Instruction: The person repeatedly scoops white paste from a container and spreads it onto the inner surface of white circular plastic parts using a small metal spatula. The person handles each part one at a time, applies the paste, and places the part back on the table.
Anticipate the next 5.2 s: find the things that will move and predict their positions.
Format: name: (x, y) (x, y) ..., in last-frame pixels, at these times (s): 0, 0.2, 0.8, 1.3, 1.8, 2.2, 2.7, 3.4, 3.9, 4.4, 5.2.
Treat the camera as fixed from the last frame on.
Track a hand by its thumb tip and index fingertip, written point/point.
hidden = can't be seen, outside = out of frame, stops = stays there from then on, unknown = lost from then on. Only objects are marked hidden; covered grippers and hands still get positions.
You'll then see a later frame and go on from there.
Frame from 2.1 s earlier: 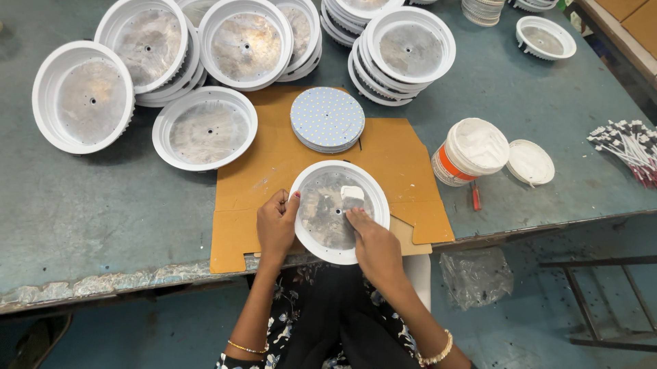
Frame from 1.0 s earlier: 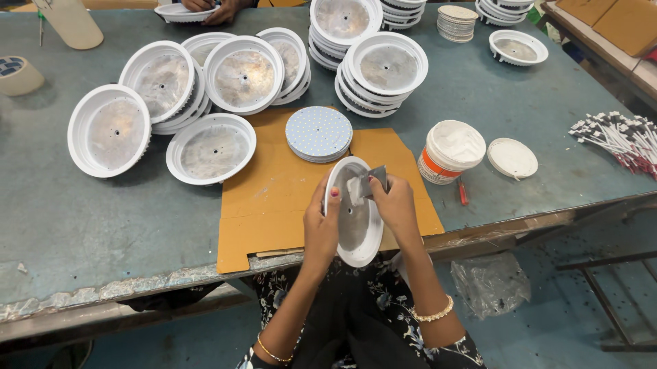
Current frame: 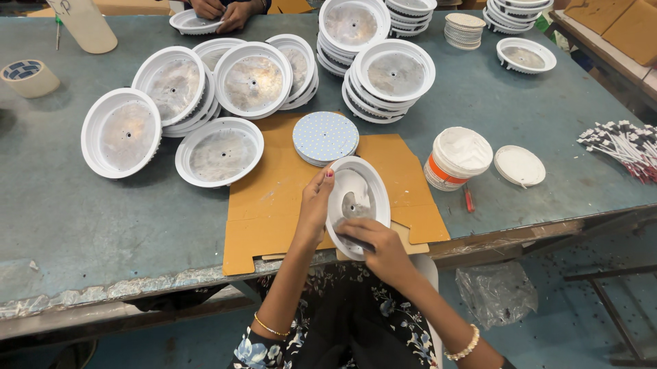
white round plastic housing: (357, 208) (358, 208) (360, 211) (361, 217) (355, 219) stops
small metal spatula: (352, 239) (368, 243) (376, 229) (369, 234) (365, 236) (369, 196) (384, 197) (356, 259) (358, 246) (368, 221) (384, 251)
left hand: (330, 173)/(340, 164) (328, 174)/(337, 166) (337, 181)/(342, 170) (343, 202)/(339, 184) (323, 201)/(326, 188) (329, 206)/(329, 191) (329, 211)/(330, 194) (322, 202)/(329, 190) (323, 197)/(329, 186) (328, 200)/(331, 186) (329, 200)/(331, 187)
right hand: (362, 243)/(339, 227) (382, 249)/(356, 238) (383, 237)/(375, 221) (372, 237)/(367, 217) (376, 246)/(362, 231) (374, 201)/(367, 188) (378, 201)/(383, 207) (375, 261)/(349, 247) (368, 257)/(352, 240) (374, 224)/(363, 212) (392, 260)/(375, 245)

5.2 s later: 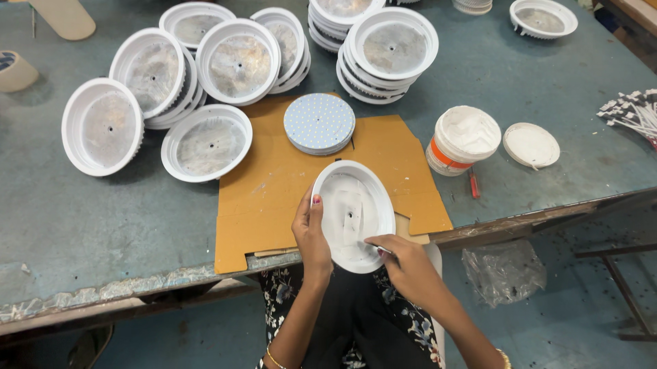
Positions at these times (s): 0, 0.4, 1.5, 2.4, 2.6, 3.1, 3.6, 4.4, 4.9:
small metal spatula: (378, 248) (372, 243) (372, 223) (418, 189) (418, 190) (423, 189) (486, 108) (483, 120) (501, 113)
round LED board disc: (319, 120) (319, 120) (319, 120) (319, 120) (323, 120) (324, 87) (297, 183) (357, 204) (419, 201)
left hand: (318, 197)/(321, 182) (321, 202)/(322, 186) (310, 195)/(315, 180) (354, 132)/(306, 95) (359, 129)/(304, 99) (354, 83)/(305, 79) (242, 185)/(288, 154) (309, 196)/(353, 172) (376, 185)/(418, 171)
right hand: (386, 257)/(369, 241) (370, 245)/(369, 239) (373, 226)/(362, 215) (424, 190)/(419, 182) (424, 190)/(420, 183) (429, 192)/(425, 184) (488, 113)/(485, 105) (484, 125)/(476, 115) (504, 117)/(493, 110)

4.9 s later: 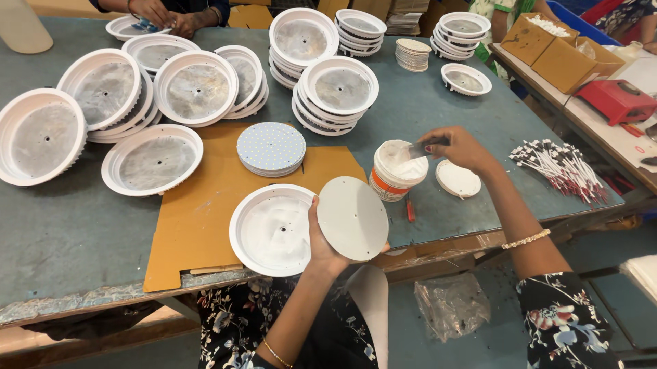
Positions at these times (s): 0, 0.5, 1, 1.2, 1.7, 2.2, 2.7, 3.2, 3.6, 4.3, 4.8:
small metal spatula: (426, 147) (413, 151) (416, 147) (377, 177) (338, 212) (372, 200) (371, 211) (361, 216) (350, 217) (361, 241) (373, 236)
round LED board disc: (352, 218) (350, 220) (352, 212) (348, 210) (331, 217) (340, 217) (346, 215) (342, 223) (327, 221) (332, 222) (334, 222)
left hand: (311, 200)/(353, 191) (310, 203)/(351, 193) (312, 196)/(349, 186) (309, 201)/(345, 189) (297, 215)/(326, 205) (329, 228)/(340, 192) (339, 221)/(346, 191) (316, 210)/(351, 210) (288, 206)/(324, 195) (313, 224)/(336, 209) (322, 227)/(335, 204)
right hand: (428, 150)/(419, 143) (418, 155)/(410, 146) (425, 151)/(416, 139) (384, 188)/(381, 171) (349, 243)/(339, 216) (371, 200)/(366, 199) (363, 214)/(363, 203) (370, 223)/(363, 211) (365, 226)/(350, 209) (355, 241)/(354, 232) (371, 237)/(373, 237)

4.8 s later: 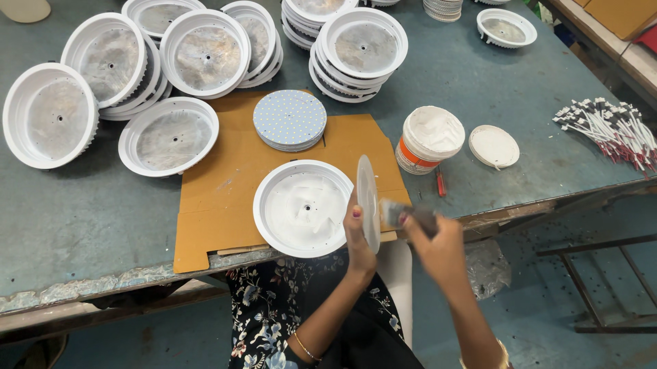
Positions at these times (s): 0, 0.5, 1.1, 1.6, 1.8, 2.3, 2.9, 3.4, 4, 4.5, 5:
small metal spatula: (407, 216) (393, 229) (379, 261) (382, 215) (375, 247) (383, 240) (388, 259) (351, 227) (374, 234) (359, 192) (362, 207)
round LED board disc: (368, 204) (368, 207) (364, 211) (369, 214) (363, 211) (355, 210) (351, 220) (348, 223) (339, 216) (339, 222) (347, 220)
left hand: (354, 210)/(365, 182) (348, 207)/(374, 201) (335, 196)/(372, 189) (340, 195)/(377, 192) (333, 201)/(366, 191) (324, 204)/(356, 190) (315, 195)/(360, 188) (321, 203)/(360, 198) (303, 200)/(344, 187) (309, 203)/(355, 194) (319, 202)/(360, 195)
right hand: (406, 217)/(407, 216) (387, 231)/(387, 224) (387, 261)/(367, 240) (387, 219)/(376, 204) (385, 251)/(372, 234) (379, 239)/(370, 226) (407, 260)/(375, 245) (362, 234)/(348, 220) (391, 248)/(373, 228) (366, 195)/(354, 185) (372, 213)/(355, 198)

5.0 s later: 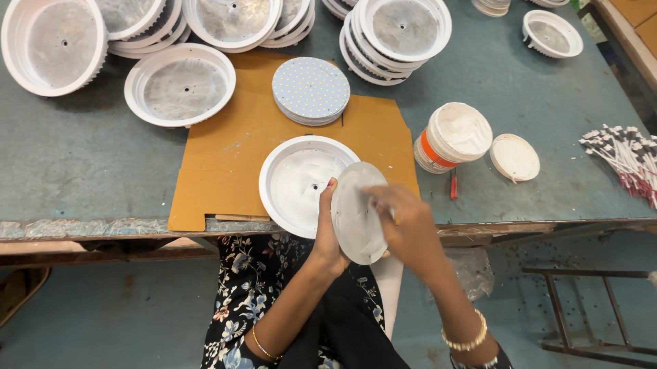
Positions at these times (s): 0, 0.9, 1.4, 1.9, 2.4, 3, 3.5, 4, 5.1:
white round plastic housing: (308, 187) (308, 187) (308, 187) (317, 182) (121, 187) outside outside hidden hidden
small metal spatula: (372, 199) (378, 249) (410, 179) (419, 183) (425, 181) (426, 179) (419, 179) (412, 184) (455, 130)
round LED board disc: (360, 212) (314, 181) (321, 186) (318, 179) (117, 189) outside outside hidden hidden
white round plastic housing: (54, 41) (54, 41) (54, 41) (54, 41) (54, 41) (54, 41) (36, 43) (267, 186) (313, 186)
left hand: (327, 185)/(370, 185) (261, 170)/(299, 151) (354, 219)/(343, 170) (279, 194)/(270, 181) (106, 224)/(104, 210) outside (32, 68)/(8, 76) (229, 148)/(247, 129) (274, 163)/(283, 152)
right hand: (381, 206)/(366, 188) (382, 244)/(379, 222) (414, 180)/(410, 171) (423, 183)/(419, 175) (429, 180)/(430, 177) (428, 179)/(449, 172) (424, 178)/(427, 175) (414, 183)/(413, 178) (448, 141)/(450, 123)

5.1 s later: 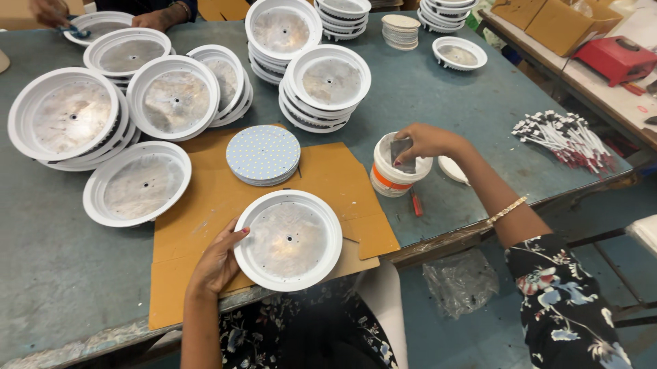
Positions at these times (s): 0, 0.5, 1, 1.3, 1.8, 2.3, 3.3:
small metal spatula: (402, 154) (405, 140) (414, 141) (416, 137) (405, 151) (419, 142) (433, 132)
right hand: (399, 165)/(396, 148) (395, 153)/(408, 141) (408, 147)/(411, 138) (410, 142)/(414, 131) (409, 156)/(404, 142) (419, 142)/(418, 131) (432, 132)/(426, 123)

